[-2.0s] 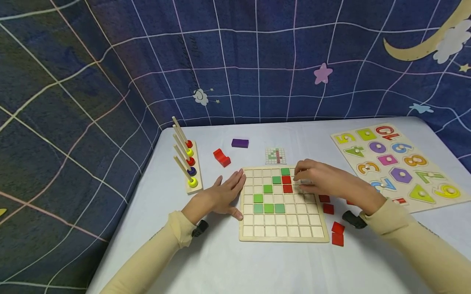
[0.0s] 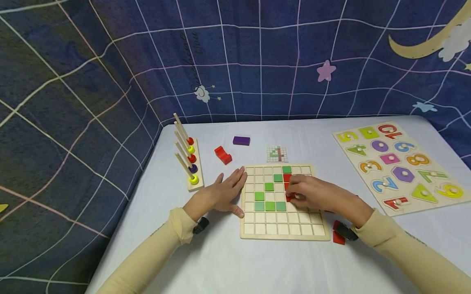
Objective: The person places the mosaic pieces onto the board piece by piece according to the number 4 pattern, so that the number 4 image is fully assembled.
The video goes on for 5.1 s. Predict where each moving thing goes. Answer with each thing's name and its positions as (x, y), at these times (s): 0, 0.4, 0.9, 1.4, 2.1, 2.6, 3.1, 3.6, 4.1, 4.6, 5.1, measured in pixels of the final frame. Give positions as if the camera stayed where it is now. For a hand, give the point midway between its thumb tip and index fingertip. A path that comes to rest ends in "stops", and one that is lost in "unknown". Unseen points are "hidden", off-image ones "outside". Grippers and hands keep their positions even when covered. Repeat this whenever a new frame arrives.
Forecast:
red square mosaic tile: (330, 208) (330, 208) (330, 208) (329, 205) (326, 203) (295, 206) stops
red square mosaic tile: (354, 199) (354, 199) (354, 199) (354, 199) (354, 199) (354, 199) (354, 199) (353, 199) (352, 199) (351, 198) (319, 209)
right hand: (286, 200) (285, 200) (291, 199) (317, 208) (320, 210) (292, 210) (286, 211) (307, 205) (345, 204) (344, 204) (313, 211)

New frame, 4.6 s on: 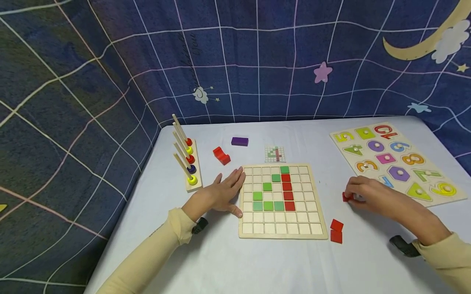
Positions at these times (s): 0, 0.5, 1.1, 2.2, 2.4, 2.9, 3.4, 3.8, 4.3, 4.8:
red square mosaic tile: (347, 197) (316, 207) (290, 216) stops
red square mosaic tile: (337, 225) (337, 225) hidden (337, 226) (335, 226) (333, 223) (305, 226) (291, 228) stops
right hand: (341, 203) (311, 210) (287, 221) (327, 230) (329, 233) (327, 229) (302, 229) (289, 231) (289, 232) (317, 237)

